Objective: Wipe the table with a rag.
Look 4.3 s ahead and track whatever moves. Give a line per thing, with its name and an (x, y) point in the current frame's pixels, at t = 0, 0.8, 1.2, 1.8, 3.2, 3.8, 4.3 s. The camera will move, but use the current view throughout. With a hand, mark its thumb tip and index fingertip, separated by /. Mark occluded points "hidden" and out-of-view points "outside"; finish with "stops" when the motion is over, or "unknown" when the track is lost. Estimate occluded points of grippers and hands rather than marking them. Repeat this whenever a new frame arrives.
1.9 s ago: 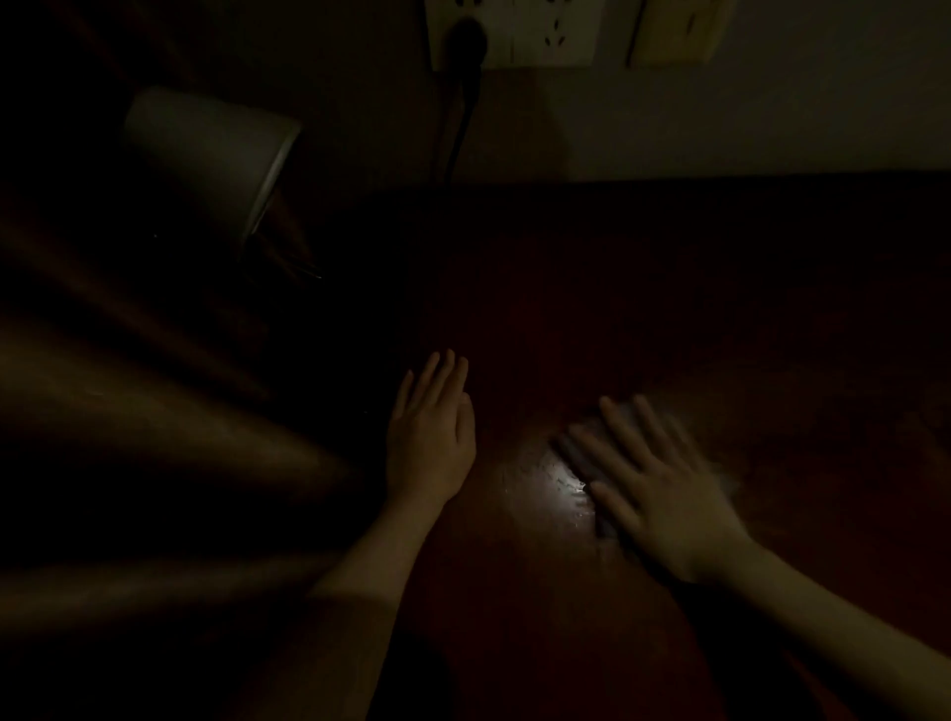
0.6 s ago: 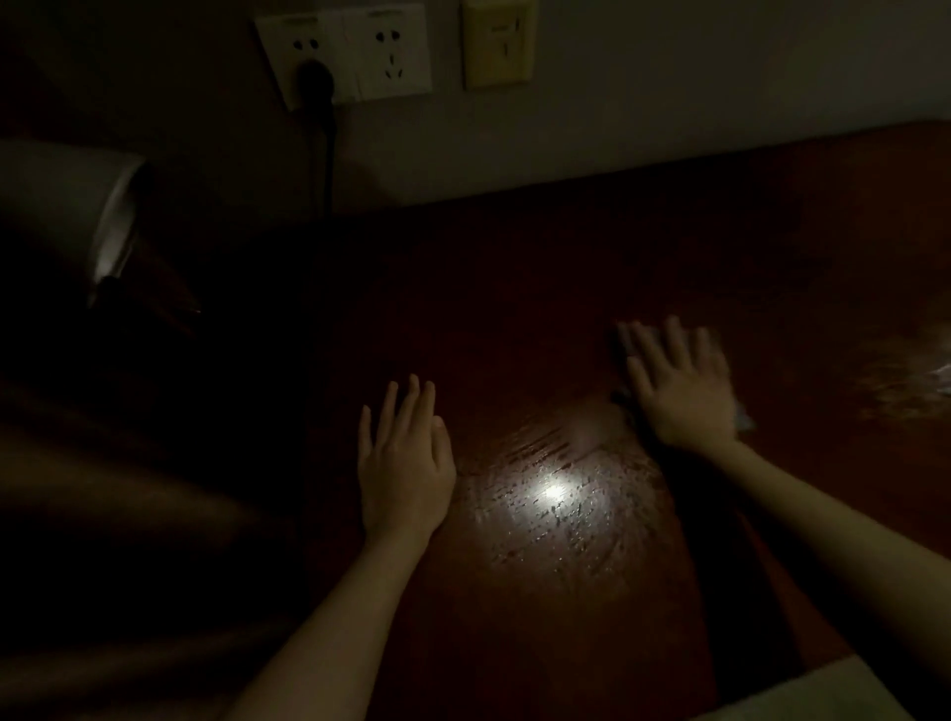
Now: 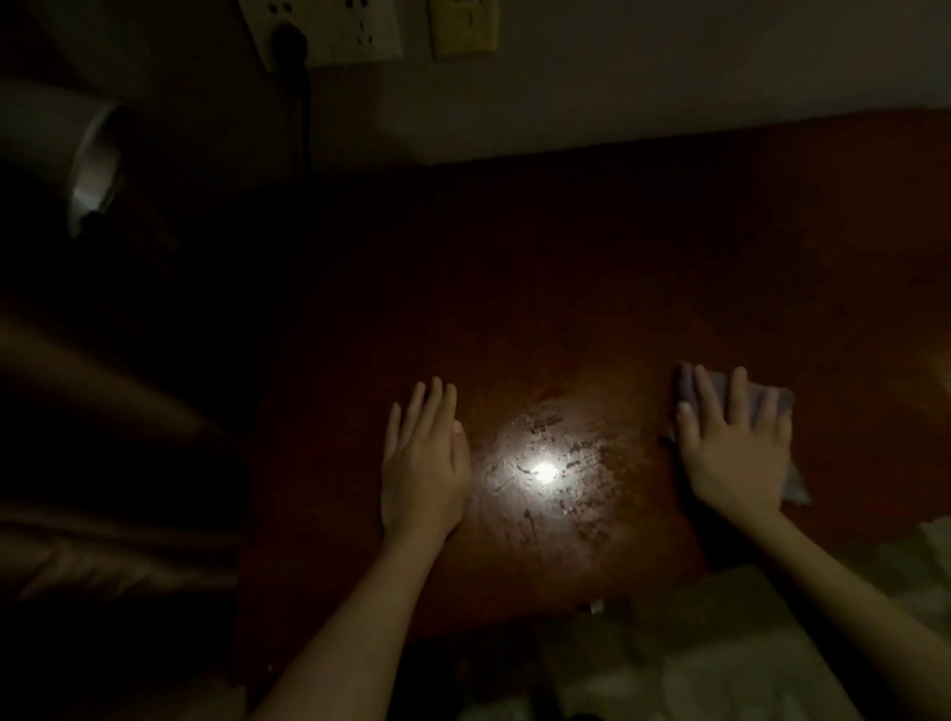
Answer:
purple-blue rag: (734, 424) (697, 422) (737, 312) (827, 327) (805, 347) (886, 278) outside
left hand: (456, 421)/(445, 380) (529, 396)/(510, 359) (535, 319)/(516, 293) (604, 316)/(579, 290) (729, 359)/(684, 328) (781, 266)/(744, 250) (852, 258)/(815, 238)
right hand: (680, 405)/(703, 368) (651, 428)/(642, 380) (696, 296)/(698, 265) (787, 308)/(785, 283) (770, 353)/(753, 307) (850, 272)/(837, 251) outside

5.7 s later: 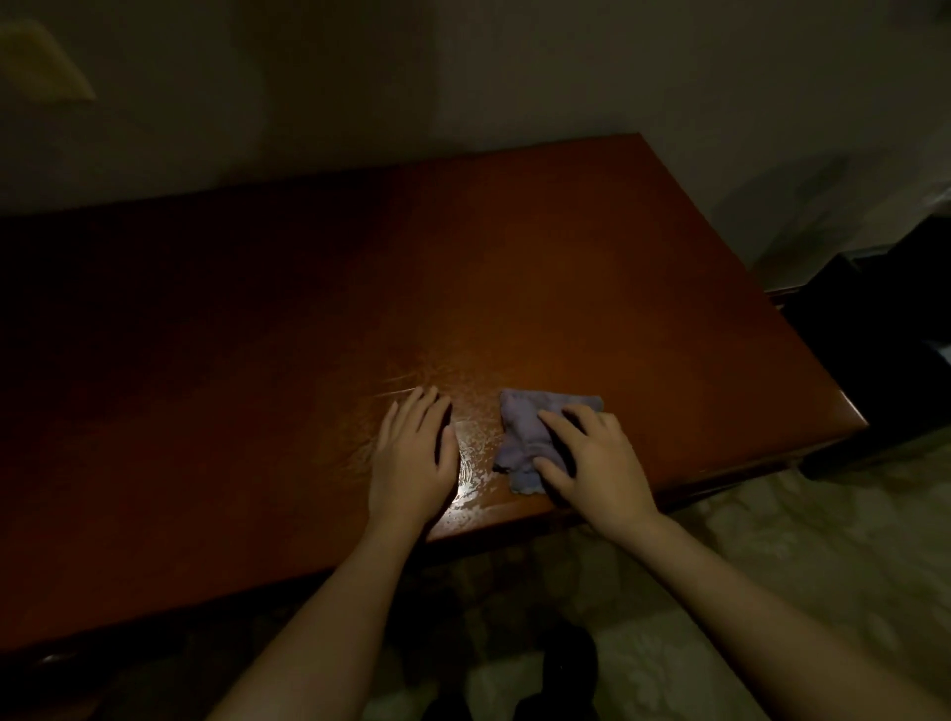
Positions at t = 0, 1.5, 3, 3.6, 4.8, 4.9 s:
purple-blue rag: (544, 434) (762, 421) outside outside outside outside
left hand: (449, 425)/(443, 393) (606, 454)/(599, 257) outside outside outside outside
right hand: (534, 455)/(541, 405) (859, 451)/(849, 420) outside outside outside outside

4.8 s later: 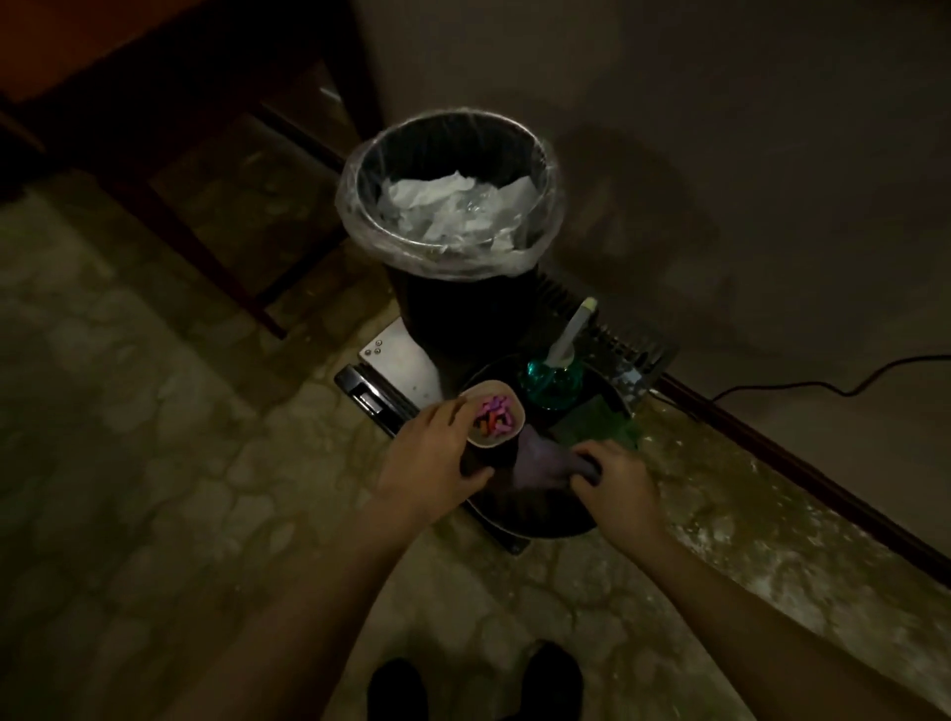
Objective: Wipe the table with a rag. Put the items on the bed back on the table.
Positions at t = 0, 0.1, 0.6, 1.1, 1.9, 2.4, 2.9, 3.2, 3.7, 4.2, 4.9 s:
purple-blue rag: (550, 464) (548, 461) (545, 496) hidden hidden hidden hidden hidden hidden hidden hidden
left hand: (494, 466)/(481, 392) (486, 457)/(470, 388) (453, 430)/(422, 349) outside unknown
right hand: (581, 477)/(569, 460) (572, 474)/(564, 458) (524, 461)/(516, 410) outside unknown

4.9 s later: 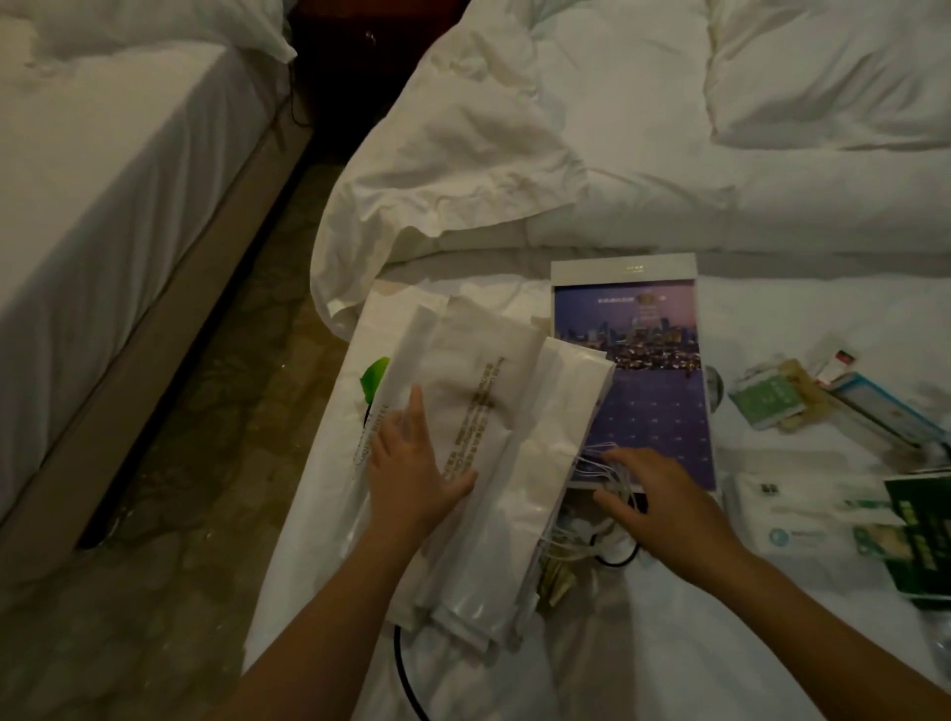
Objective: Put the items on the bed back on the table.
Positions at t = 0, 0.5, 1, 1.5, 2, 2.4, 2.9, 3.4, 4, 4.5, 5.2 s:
stack of white paper bags: (475, 465) (475, 468) (506, 485) (500, 479) (508, 486) (504, 499) (478, 430) (488, 395) (487, 400) (485, 407) (517, 387)
purple cityscape calendar: (632, 370) (632, 370) (632, 370) (632, 370) (632, 370) (632, 370) (632, 370) (644, 371) (642, 374) (658, 380) (875, 374)
left hand: (477, 464)/(406, 385) (512, 476)/(439, 390) (506, 475)/(440, 404) (441, 422)/(381, 361) (447, 407)/(429, 358) (455, 424)/(447, 371) (437, 353)/(416, 323) (440, 317)/(419, 286) (439, 319)/(412, 291) (442, 333)/(416, 308) (439, 261)/(412, 228)
right hand: (593, 487)/(597, 446) (607, 499)/(615, 454) (614, 510)/(625, 456) (530, 474)/(539, 430) (526, 466)/(537, 425) (550, 479)/(563, 438) (615, 465)/(632, 422) (648, 402)/(700, 353) (653, 383)/(707, 360) (668, 387)/(700, 362) (925, 400)/outside

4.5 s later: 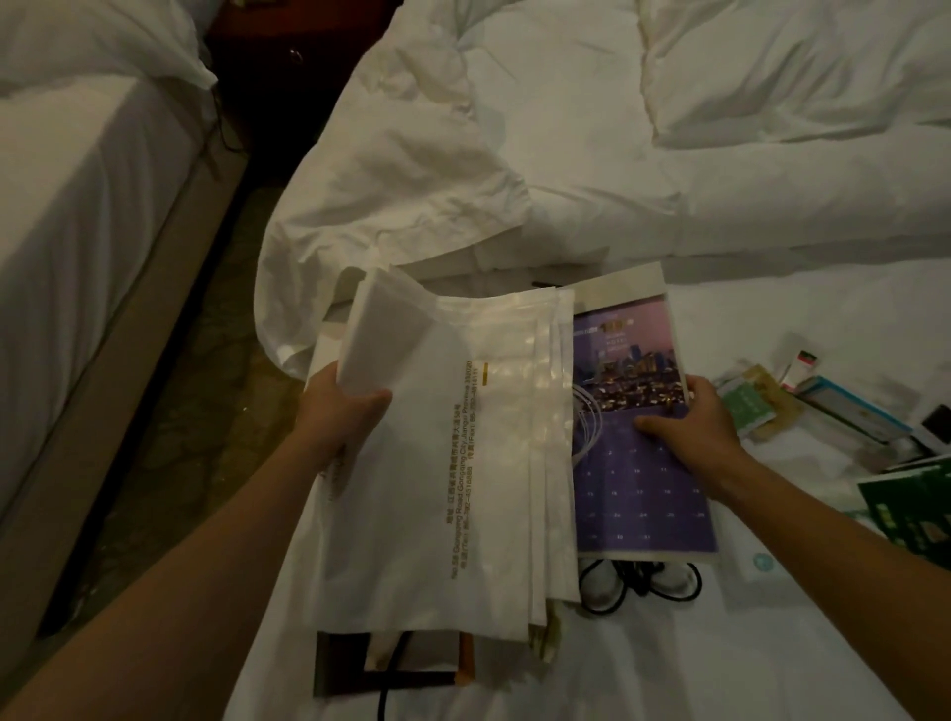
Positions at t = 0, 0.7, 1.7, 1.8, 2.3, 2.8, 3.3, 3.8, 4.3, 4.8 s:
stack of white paper bags: (449, 458) (460, 482) hidden hidden hidden hidden hidden hidden hidden hidden
purple cityscape calendar: (624, 409) (845, 429) hidden hidden hidden hidden hidden hidden hidden hidden
left hand: (390, 391)/(360, 364) (354, 355)/(323, 314) unknown
right hand: (634, 419)/(663, 387) (896, 461)/outside unknown

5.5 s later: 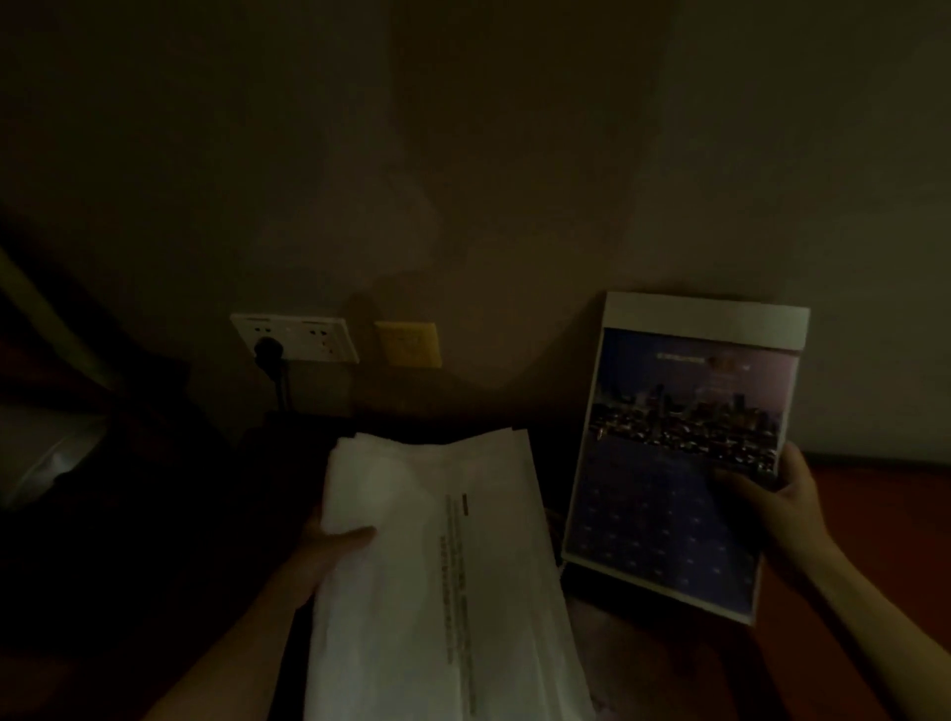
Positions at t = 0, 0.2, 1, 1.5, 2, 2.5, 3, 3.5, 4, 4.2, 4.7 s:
stack of white paper bags: (441, 580) (438, 589) (444, 582) (440, 602) (432, 645) (416, 627) (418, 611) (408, 644) (376, 710) outside outside
purple cityscape calendar: (685, 449) (662, 426) (672, 425) (694, 459) stops
left hand: (389, 533)/(350, 508) (393, 499)/(334, 447) (511, 489)/(491, 423) (498, 533)/(477, 457) (402, 630)/(359, 547) (319, 642)/(292, 572) (311, 604)/(304, 540) (260, 649)/(249, 577) outside/(192, 651) outside/(151, 663) outside/(170, 652)
right hand: (716, 472)/(740, 436) (692, 451)/(713, 414) (687, 466)/(713, 420) (717, 528)/(758, 476) (638, 681)/(663, 615) (468, 697)/(554, 623) (455, 669)/(530, 637) outside/(483, 700) outside outside outside

